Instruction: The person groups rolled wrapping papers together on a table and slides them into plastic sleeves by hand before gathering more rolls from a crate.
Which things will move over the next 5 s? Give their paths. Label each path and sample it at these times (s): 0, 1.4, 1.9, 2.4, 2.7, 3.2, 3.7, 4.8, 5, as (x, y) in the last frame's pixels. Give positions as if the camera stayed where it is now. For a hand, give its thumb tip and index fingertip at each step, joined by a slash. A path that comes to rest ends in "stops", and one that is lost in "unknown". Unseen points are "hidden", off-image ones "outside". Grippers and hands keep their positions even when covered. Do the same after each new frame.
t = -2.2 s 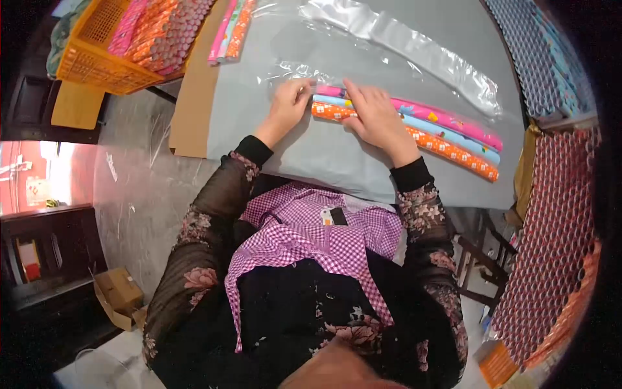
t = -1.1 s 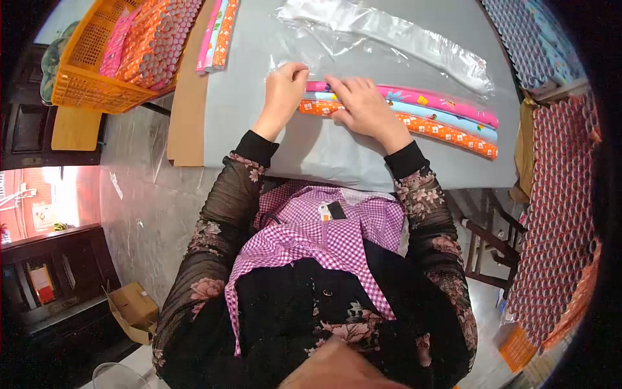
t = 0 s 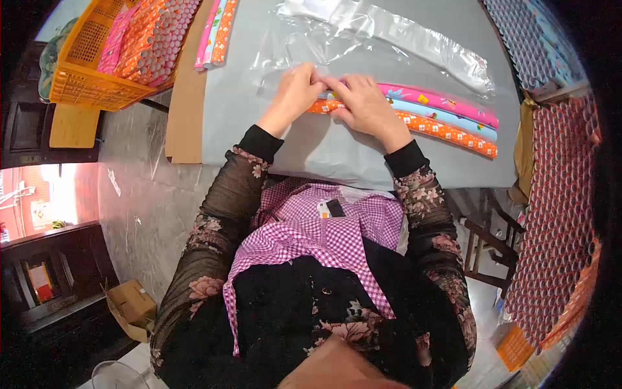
clear plastic sleeve: (290, 51) (293, 43) (241, 75) (238, 85) (241, 90) (242, 87) (237, 87) (246, 85) (247, 85)
left hand: (321, 81)/(311, 80) (333, 56)/(320, 40) (192, 30)/(203, 26) (170, 107)/(163, 107) (241, 54)/(234, 57) (307, 70)/(299, 71) (291, 72)/(283, 80) (319, 83)/(318, 73) (308, 76)/(305, 70)

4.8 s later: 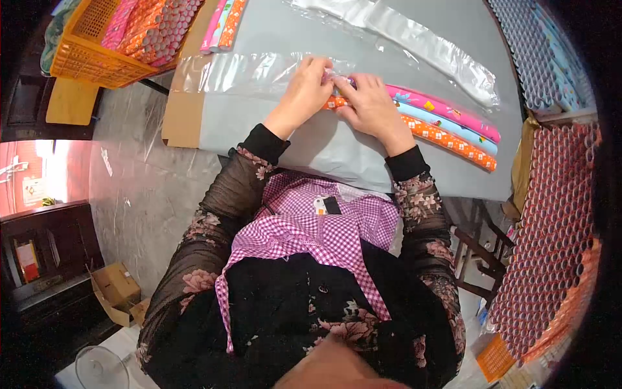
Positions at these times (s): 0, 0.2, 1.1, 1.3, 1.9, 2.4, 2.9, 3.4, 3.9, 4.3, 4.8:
bundle of pink, blue and orange wrapping paper rolls: (408, 111) (410, 111) (410, 111) (410, 111) (405, 111) (405, 111) (402, 111) (399, 109) stops
clear plastic sleeve: (254, 72) (254, 72) (249, 71) (245, 71) (240, 70) (239, 73) (239, 74) (234, 81) (229, 81) (235, 87) (245, 83)
left hand: (329, 78)/(329, 67) (318, 69)/(315, 63) (316, 55)/(317, 58) (302, 49)/(298, 52) (296, 65)/(294, 64) (301, 81)/(302, 67) (302, 90)/(307, 66) (297, 105)/(301, 78) (296, 101)/(290, 99) (309, 96)/(307, 93) (331, 101)/(332, 94)

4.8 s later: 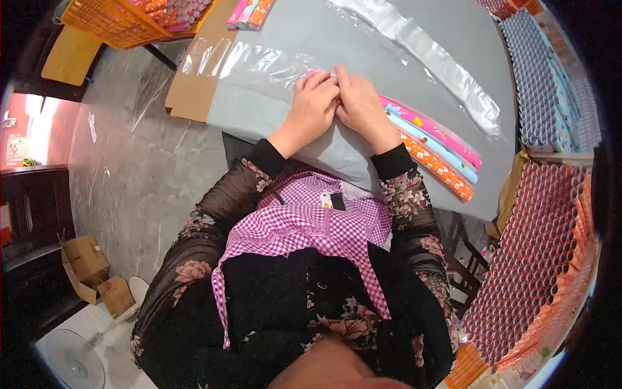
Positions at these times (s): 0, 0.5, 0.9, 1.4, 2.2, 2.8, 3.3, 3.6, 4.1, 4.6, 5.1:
bundle of pink, blue and orange wrapping paper rolls: (398, 120) (392, 115) (381, 116) (368, 112) (354, 97) (304, 78) (303, 76) (302, 75) (306, 80) (302, 80) (291, 79)
clear plastic sleeve: (258, 65) (253, 65) (242, 69) (241, 68) (270, 76) (246, 64) (271, 63) (291, 70) (293, 75) (288, 71) (276, 69)
left hand: (336, 99)/(339, 93) (331, 102)/(334, 95) (321, 104)/(322, 99) (328, 104)/(329, 101) (359, 121)/(358, 121) (322, 101)/(321, 99) (361, 117)/(360, 116) (385, 135)/(383, 132) (378, 137)/(373, 136) (357, 133)/(354, 131) (352, 133)/(350, 131)
right hand: (339, 98)/(337, 70) (332, 104)/(335, 69) (400, 151)/(409, 107) (387, 146)/(395, 109) (362, 125)/(370, 88) (390, 151)/(402, 113) (388, 146)/(399, 112) (377, 142)/(394, 110) (373, 144)/(392, 111) (409, 152)/(401, 139) (398, 153)/(390, 137)

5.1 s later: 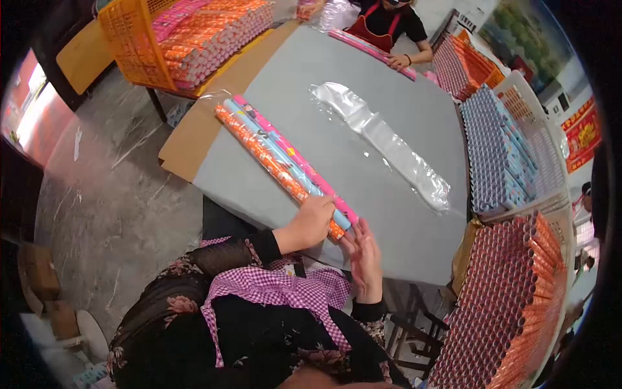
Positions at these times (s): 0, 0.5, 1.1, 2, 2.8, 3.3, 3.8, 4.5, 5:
bundle of pink, blue and orange wrapping paper rolls: (287, 163) (279, 157) (277, 157) (270, 156) (271, 157) (267, 153) (269, 152) (265, 158) (266, 172)
clear plastic sleeve: (276, 153) (273, 150) (277, 157) (276, 166) (277, 164) (273, 159) (273, 157) (270, 163) (271, 178)
left hand: (330, 214)/(328, 213) (328, 222)/(332, 213) (332, 235)/(337, 227) (350, 263)/(350, 263) (314, 194)/(316, 182) (295, 197)/(298, 168) (295, 192)/(297, 167) (300, 194)/(303, 167) (291, 202)/(292, 183)
right hand: (367, 231)/(359, 218) (373, 232)/(354, 217) (375, 235)/(351, 219) (377, 234)/(346, 213) (351, 224)/(342, 211) (352, 223)/(352, 216) (339, 211)/(348, 206) (343, 204)/(348, 203) (328, 224)/(338, 213)

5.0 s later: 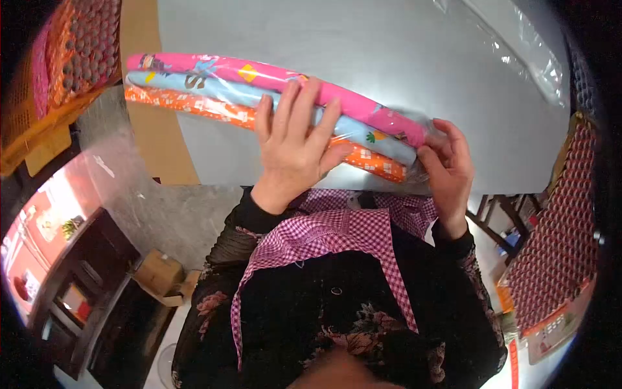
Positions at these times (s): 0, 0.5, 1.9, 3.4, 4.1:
bundle of pink, blue and orange wrapping paper rolls: (277, 102) (274, 99) (261, 92) (297, 115) (298, 123)
clear plastic sleeve: (292, 106) (286, 103) (276, 94) (316, 118) (314, 127)
left hand: (351, 142)/(336, 102) (345, 139)/(331, 107) (347, 129)/(340, 97) (337, 140)/(333, 111) (340, 150)/(330, 121)
right hand: (424, 150)/(435, 120) (418, 145)/(421, 131) (426, 110)/(426, 91) (424, 140)/(432, 117) (420, 172)/(437, 131)

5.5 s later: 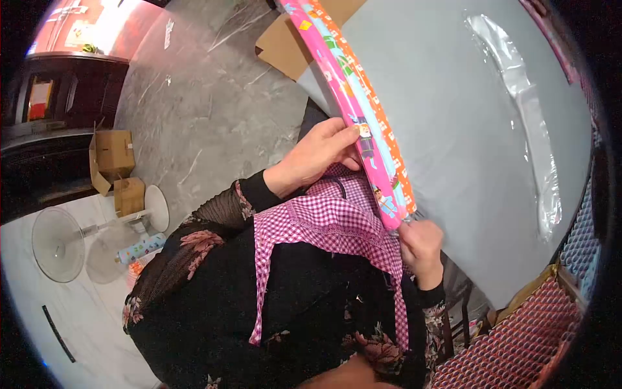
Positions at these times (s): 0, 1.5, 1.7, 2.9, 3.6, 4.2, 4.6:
bundle of pink, blue and orange wrapping paper rolls: (355, 92) (409, 101) (407, 100) (400, 81) (401, 81) (402, 82) (404, 88)
clear plastic sleeve: (361, 105) (423, 125) (423, 126) (407, 91) (409, 91) (409, 92) (410, 97)
left hand: (356, 125)/(368, 134) (416, 113)/(431, 83) (416, 112)/(432, 83) (422, 122)/(432, 85) stops
right hand: (403, 236)/(399, 228) (494, 217)/(494, 213) (499, 253)/(500, 250) (460, 204)/(456, 205) (464, 198)/(461, 206) stops

